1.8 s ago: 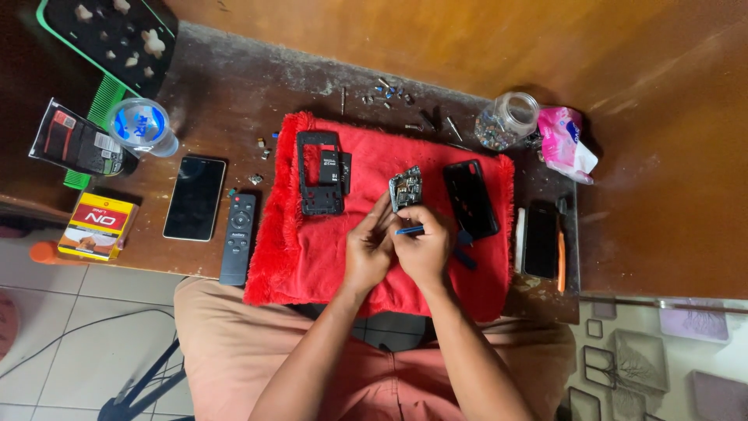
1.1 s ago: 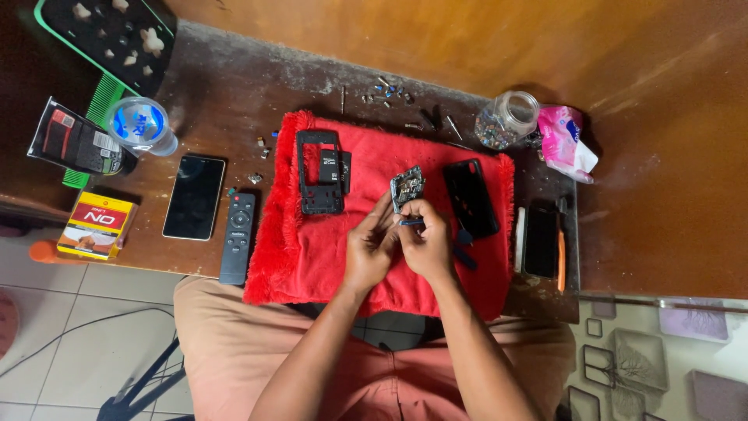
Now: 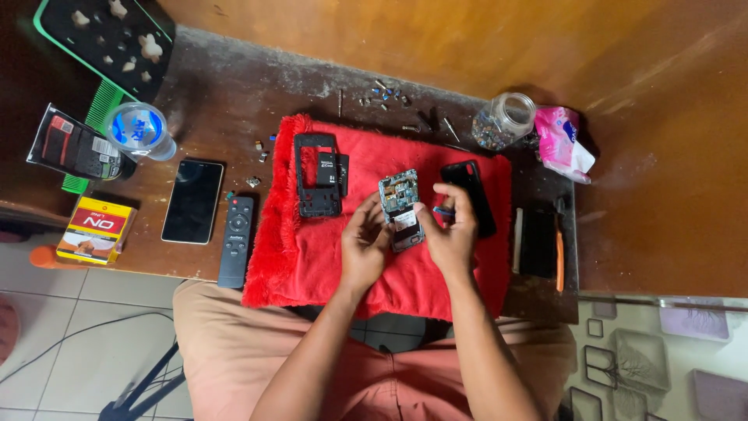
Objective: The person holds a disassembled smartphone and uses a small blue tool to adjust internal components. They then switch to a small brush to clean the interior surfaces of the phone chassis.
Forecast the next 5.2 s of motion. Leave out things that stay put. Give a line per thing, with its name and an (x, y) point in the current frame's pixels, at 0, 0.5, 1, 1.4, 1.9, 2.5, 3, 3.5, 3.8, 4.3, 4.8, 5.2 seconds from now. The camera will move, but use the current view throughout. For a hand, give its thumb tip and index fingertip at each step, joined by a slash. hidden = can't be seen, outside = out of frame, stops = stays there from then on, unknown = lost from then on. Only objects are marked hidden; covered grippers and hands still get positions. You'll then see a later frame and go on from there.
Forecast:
silver smartphone chassis: (402, 210) (403, 210) (399, 208) (399, 209) (401, 208) (401, 209) (399, 209) (403, 208) (402, 208) (401, 209) (393, 203) (384, 195)
small phone circuit board: (400, 193) (420, 206) (417, 212) (413, 216) (420, 215) (433, 212) (448, 213) (435, 206) (437, 206) (430, 209) (464, 211) (475, 226)
thin blue pry tool: (443, 210) (439, 213) (437, 225) (424, 231) (425, 230) (423, 233) (425, 245) (425, 239) (414, 241) (415, 242) (471, 238) (495, 236)
left hand: (396, 226)/(381, 190) (395, 228)/(381, 190) (393, 225)/(377, 188) (394, 225)/(378, 191) (393, 223)/(379, 191) (399, 225)/(382, 189) (395, 224)/(383, 206) (395, 222)/(388, 203) (396, 224)/(389, 201) (395, 225)/(386, 199) (381, 221)/(375, 204) (374, 219)/(362, 199)
right hand: (419, 206)/(436, 189) (404, 220)/(427, 198) (407, 227)/(423, 207) (399, 236)/(417, 212) (398, 233)/(419, 203) (412, 217)/(413, 211) (418, 213)/(417, 219) (418, 211)/(419, 216) (410, 217)/(399, 208) (412, 215)/(405, 218) (454, 213)/(457, 210) (478, 222)/(489, 214)

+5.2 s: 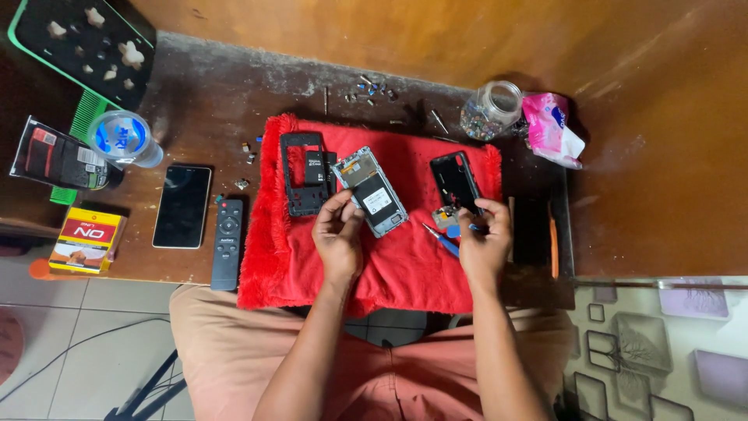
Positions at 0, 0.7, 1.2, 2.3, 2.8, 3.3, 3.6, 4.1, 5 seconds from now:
silver smartphone chassis: (370, 192) (380, 201) (385, 200) (381, 208) (384, 210) (384, 208) (386, 208) (385, 209) (389, 213)
small phone circuit board: (446, 216) (447, 237) stops
thin blue pry tool: (477, 227) (427, 241) (486, 237) (465, 247) (469, 230) stops
orange toothbrush: (554, 234) (554, 234) (554, 234) (554, 234) (554, 234) (553, 227) (551, 229) (573, 219) (408, 215)
left hand: (362, 216)/(348, 196) (376, 219)/(363, 186) (382, 224)/(368, 181) (364, 254)/(367, 187) (369, 256)/(372, 186) (370, 253)/(373, 184) (371, 253)/(375, 183) (370, 251)/(373, 184) (377, 244)/(373, 191)
right hand: (466, 213)/(476, 205) (401, 228)/(406, 227) (464, 227)/(473, 233) (441, 252)/(453, 239) (469, 233)/(475, 226) (552, 239)/(566, 240) (549, 246)/(554, 242) (570, 252)/(579, 241) (420, 226)/(416, 220)

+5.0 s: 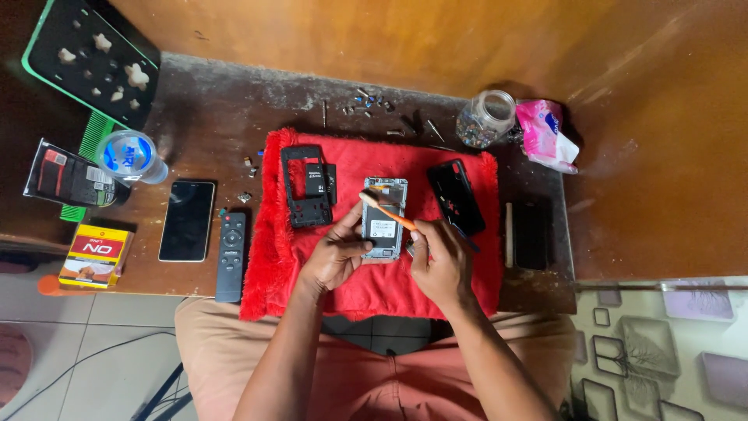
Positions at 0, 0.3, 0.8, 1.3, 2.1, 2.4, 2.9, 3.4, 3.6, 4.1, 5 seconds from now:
orange toothbrush: (401, 220) (405, 225) (461, 207) (484, 198) (473, 204) (427, 221) (437, 208) (434, 206) (444, 197) (441, 202) (444, 208)
left hand: (373, 249)/(367, 197) (374, 249)/(370, 198) (374, 247)/(367, 194) (378, 248)/(369, 194) (380, 250)/(372, 189) (383, 249)/(376, 189) (381, 249)/(375, 193) (390, 247)/(382, 188) (390, 247)/(381, 185) (392, 245)/(381, 182) (380, 242)/(373, 184)
right hand: (414, 230)/(409, 225) (417, 234)/(416, 231) (470, 222)/(469, 213) (492, 214)/(489, 199) (477, 216)/(477, 208) (427, 226)/(427, 224) (437, 213)/(442, 209) (432, 211)/(439, 207) (437, 199)/(447, 198) (435, 203)/(444, 201) (439, 207)/(443, 209)

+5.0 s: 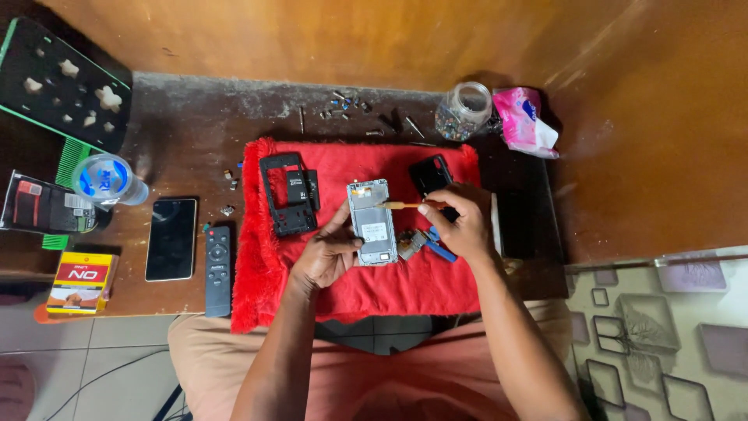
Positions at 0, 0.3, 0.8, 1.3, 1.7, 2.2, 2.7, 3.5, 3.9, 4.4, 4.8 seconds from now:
orange toothbrush: (423, 206) (425, 206) (425, 211) (415, 195) (411, 193) (414, 190) (418, 193) (402, 197) (421, 193) (428, 205) (427, 217)
right hand: (419, 205)/(424, 207) (423, 206)/(428, 206) (425, 209)/(429, 213) (414, 198)/(420, 193) (406, 197)/(411, 195) (409, 195)/(413, 191) (416, 194)/(419, 191) (400, 198)/(407, 194) (413, 197)/(421, 192) (425, 205)/(429, 203) (423, 218)/(428, 215)

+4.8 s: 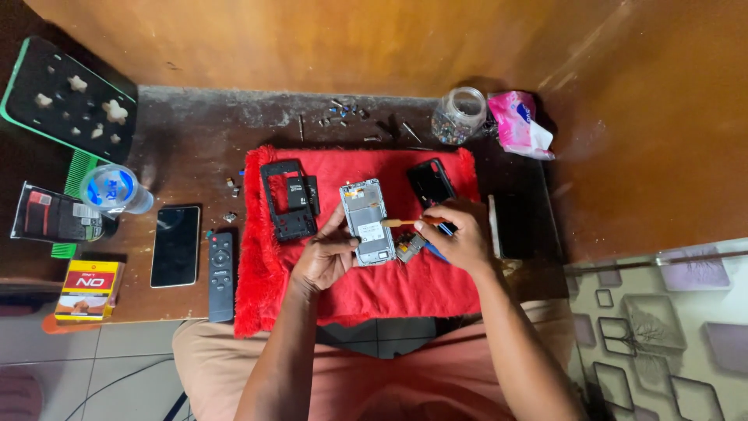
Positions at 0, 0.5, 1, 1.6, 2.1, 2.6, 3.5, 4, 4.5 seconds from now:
silver smartphone chassis: (367, 223) (369, 223) (368, 222) (364, 218) (359, 215) (354, 213) (346, 211) (341, 210) (341, 208)
orange toothbrush: (422, 221) (423, 206) (424, 231) (422, 239) (420, 244) (416, 238) (405, 230) (390, 255) (383, 261)
left hand: (358, 244)/(350, 197) (358, 244)/(350, 196) (360, 244)/(349, 194) (357, 240)/(345, 193) (355, 237)/(342, 188) (351, 238)/(339, 190) (339, 227)/(335, 190) (330, 220)/(328, 191) (329, 220)/(327, 191)
right hand: (419, 223)/(423, 219) (425, 206)/(427, 206) (421, 230)/(423, 229) (419, 237)/(422, 234) (401, 247)/(403, 236) (403, 242)/(402, 231) (411, 223)/(421, 229) (396, 261)/(396, 257) (388, 267)/(393, 263)

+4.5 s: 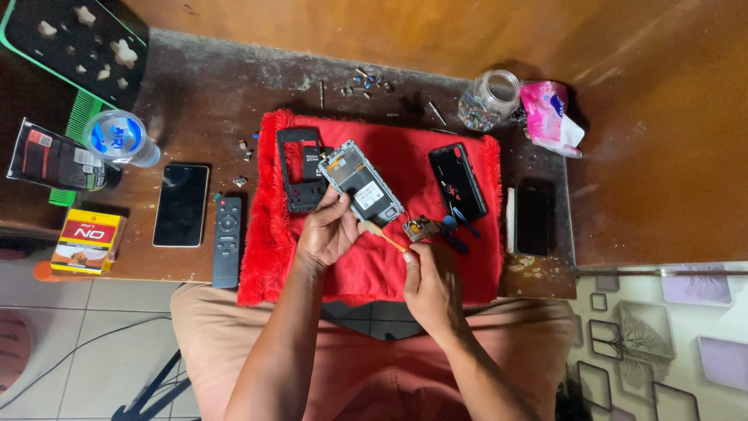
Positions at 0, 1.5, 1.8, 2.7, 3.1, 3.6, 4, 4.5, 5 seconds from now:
silver smartphone chassis: (361, 186) (368, 183) (370, 187) (364, 188) (365, 191) (378, 200) (384, 212) stops
orange toothbrush: (400, 247) (361, 199) (398, 194) (389, 253) (399, 247) (404, 236) (404, 223) (402, 222) (401, 213)
left hand: (348, 198)/(349, 166) (317, 177)/(370, 173) (317, 174)/(370, 164) (335, 173)/(361, 162) (348, 187)/(357, 172) (368, 193)/(374, 178) (374, 200)/(380, 192) (376, 190)/(382, 195) (360, 190)/(384, 199)
right hand: (404, 253)/(409, 250) (353, 205)/(359, 201) (373, 207)/(376, 201) (390, 263)/(391, 256) (408, 259)/(412, 248) (405, 239)/(418, 234) (405, 223)/(418, 219) (404, 222)/(416, 219) (400, 211)/(416, 211)

